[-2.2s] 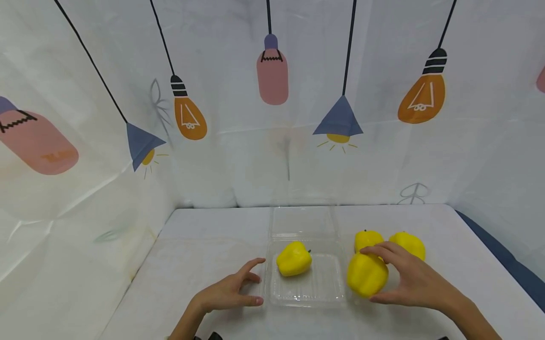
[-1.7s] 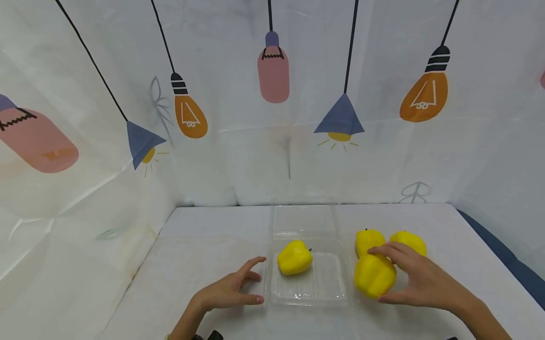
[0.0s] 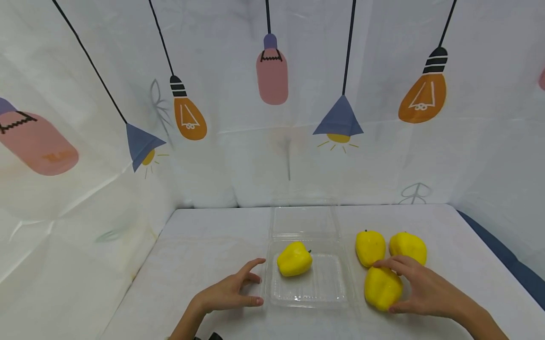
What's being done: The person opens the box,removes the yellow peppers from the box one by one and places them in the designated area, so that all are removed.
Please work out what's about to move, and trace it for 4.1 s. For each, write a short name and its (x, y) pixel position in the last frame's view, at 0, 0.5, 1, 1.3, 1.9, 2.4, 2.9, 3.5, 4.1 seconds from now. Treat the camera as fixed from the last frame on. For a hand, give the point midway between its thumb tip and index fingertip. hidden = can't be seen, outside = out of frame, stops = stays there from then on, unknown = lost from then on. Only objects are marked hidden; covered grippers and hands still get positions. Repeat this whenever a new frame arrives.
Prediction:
right hand: (384, 292) (382, 287) (384, 282) (385, 282) (385, 281) (380, 277) (364, 266) (346, 261) (330, 260)

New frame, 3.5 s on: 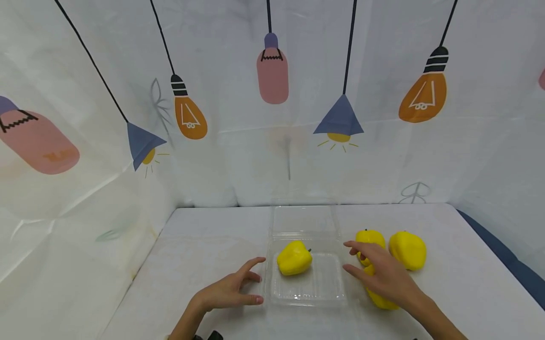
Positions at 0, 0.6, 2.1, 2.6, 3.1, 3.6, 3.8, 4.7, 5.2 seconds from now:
right hand: (347, 261) (330, 259) (308, 258) (302, 258) (299, 257) (297, 258) (297, 258) (296, 261) (298, 263)

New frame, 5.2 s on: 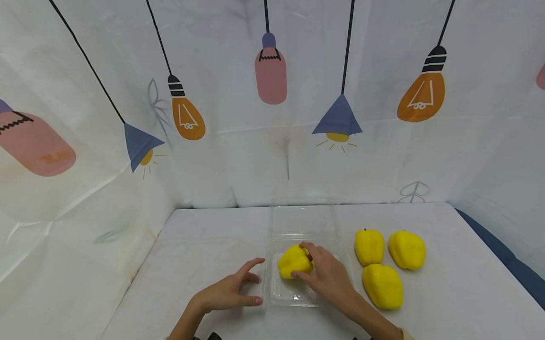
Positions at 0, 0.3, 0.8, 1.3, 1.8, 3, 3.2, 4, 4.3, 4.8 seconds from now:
yellow bell pepper: (295, 262) (296, 260) (305, 255) (319, 252) (333, 248) (363, 247) (368, 247) (389, 250) (395, 253) (405, 260)
right hand: (297, 264) (299, 261) (309, 256) (323, 253) (340, 250) (373, 247) (379, 246) (398, 248) (403, 250) (414, 256)

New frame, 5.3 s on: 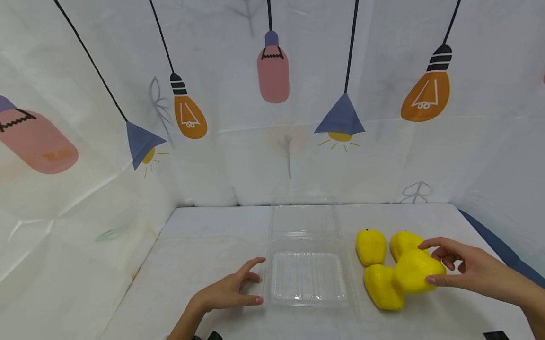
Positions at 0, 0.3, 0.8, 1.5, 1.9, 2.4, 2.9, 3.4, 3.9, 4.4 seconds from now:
yellow bell pepper: (418, 271) (424, 278) (428, 286) (428, 296) (427, 296) (426, 294) (424, 291) (428, 290) stops
right hand: (427, 267) (431, 271) (435, 278) (433, 288) (432, 288) (430, 286) (431, 283) (438, 281) (440, 281) (442, 276)

